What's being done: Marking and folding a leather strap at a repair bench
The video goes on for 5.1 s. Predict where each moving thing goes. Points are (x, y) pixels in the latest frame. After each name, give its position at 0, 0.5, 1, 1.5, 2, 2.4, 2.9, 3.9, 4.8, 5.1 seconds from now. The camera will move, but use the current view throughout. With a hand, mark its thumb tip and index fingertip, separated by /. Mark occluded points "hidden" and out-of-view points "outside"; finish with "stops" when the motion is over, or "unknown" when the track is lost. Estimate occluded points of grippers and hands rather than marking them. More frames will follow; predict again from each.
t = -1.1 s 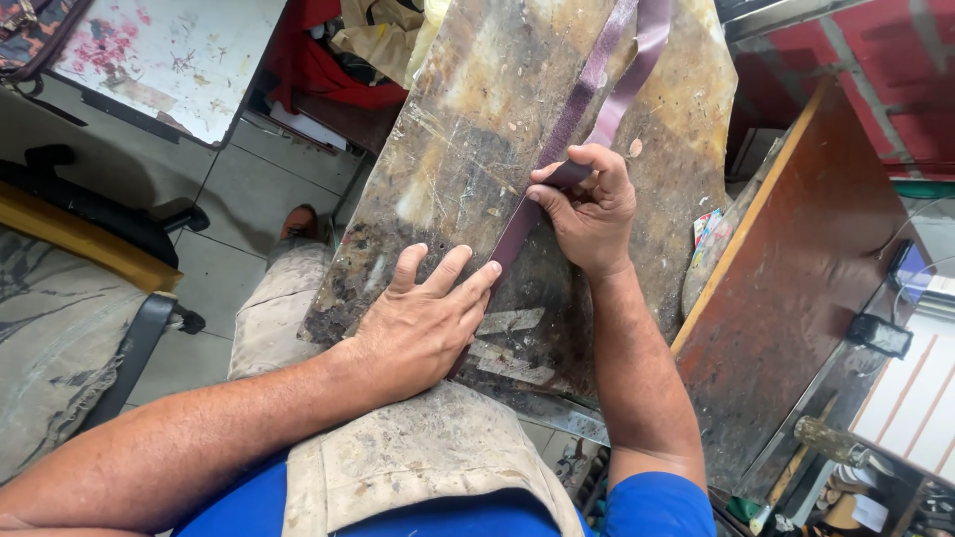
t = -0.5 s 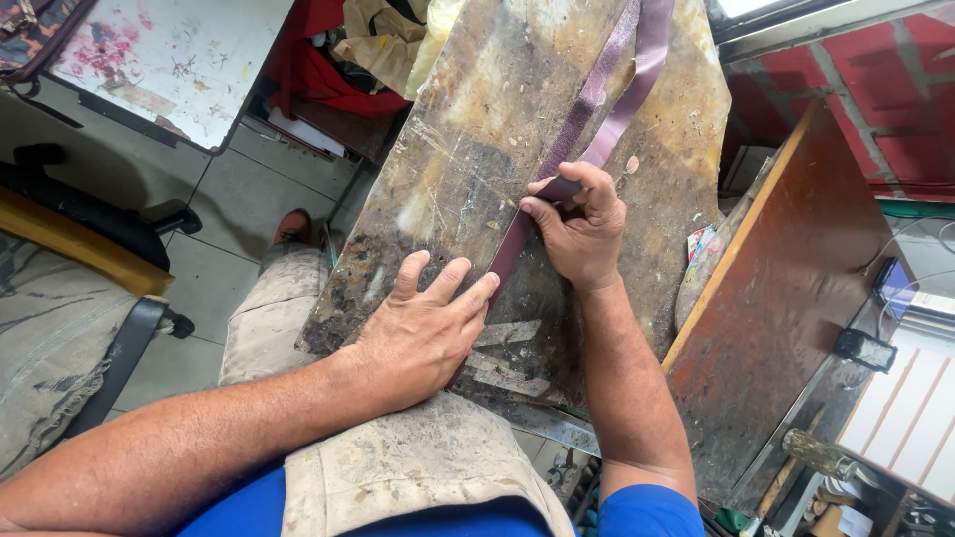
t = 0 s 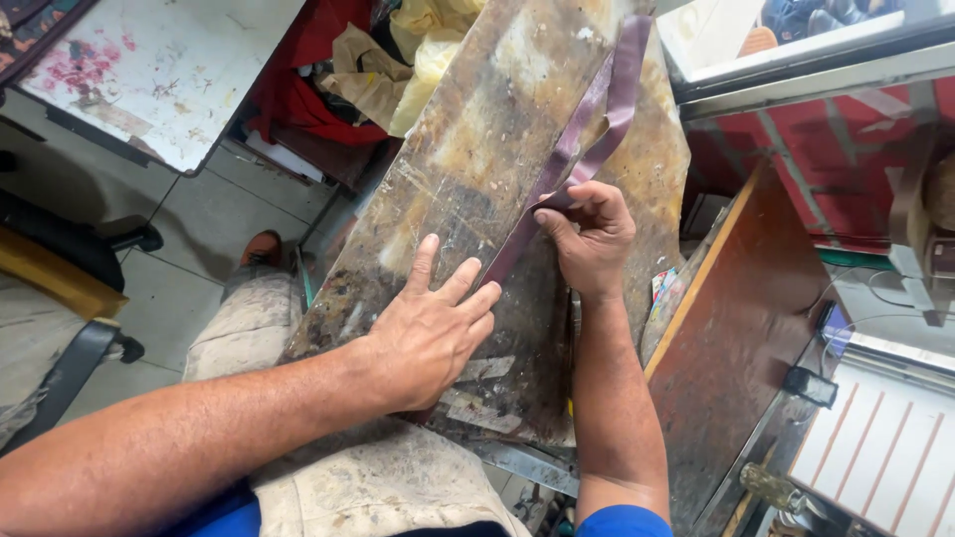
maroon leather strap: (531, 218) (529, 209) (531, 204) (548, 183) (546, 181) (550, 175) (551, 172) (557, 170) (530, 257) (487, 331)
left hand: (461, 342)/(479, 318) (462, 336)/(478, 317) (465, 333)/(478, 317) (464, 340)/(484, 318) (468, 340)/(486, 319) (469, 339)/(489, 319) (468, 340)/(490, 317) (444, 383)/(524, 277) (428, 424)/(466, 382) (344, 480)/(401, 463)
right hand: (535, 211)/(570, 191) (531, 204)/(566, 180) (527, 196)/(567, 158) (563, 158)/(592, 136) (561, 154)/(592, 136) (571, 144)/(597, 126) (584, 126)/(598, 119) (593, 105)/(609, 84) (610, 130)/(650, 99) (581, 212)/(615, 193)

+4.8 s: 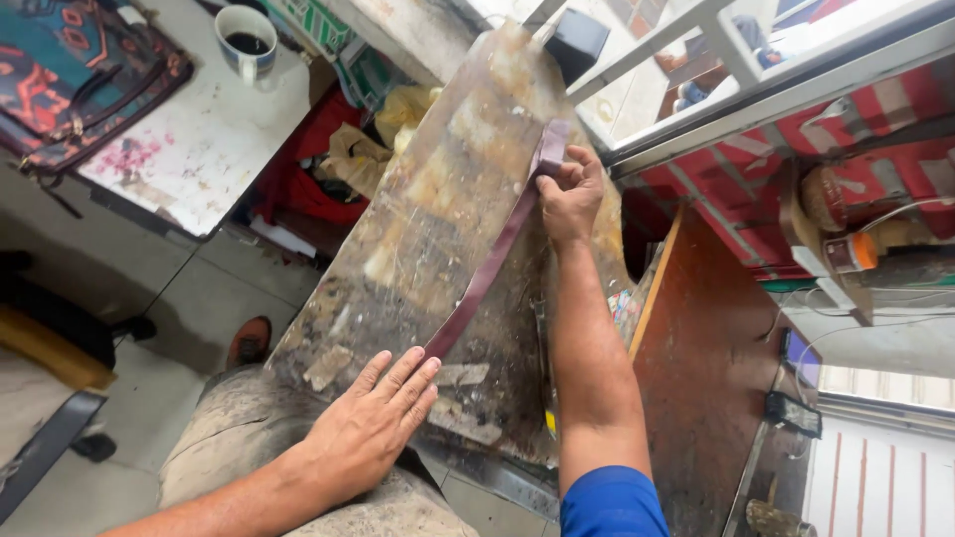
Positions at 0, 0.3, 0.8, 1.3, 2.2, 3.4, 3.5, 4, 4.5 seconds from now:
maroon leather strap: (486, 274) (453, 336) (444, 335) (473, 298) (488, 281) (466, 319) (474, 306) stops
left hand: (403, 433)/(437, 389) (320, 487)/(376, 463) (334, 475)/(325, 460) (458, 323)/(461, 318) (465, 291)/(487, 289) (484, 303)/(521, 255) (519, 245)/(524, 231) (521, 227)/(539, 201) (489, 109)/(496, 122)
right hand: (542, 177)/(566, 151) (526, 238)/(549, 218) (519, 247)/(542, 235) (519, 244)/(553, 222) (546, 226)/(585, 203) (549, 224)/(565, 211) stops

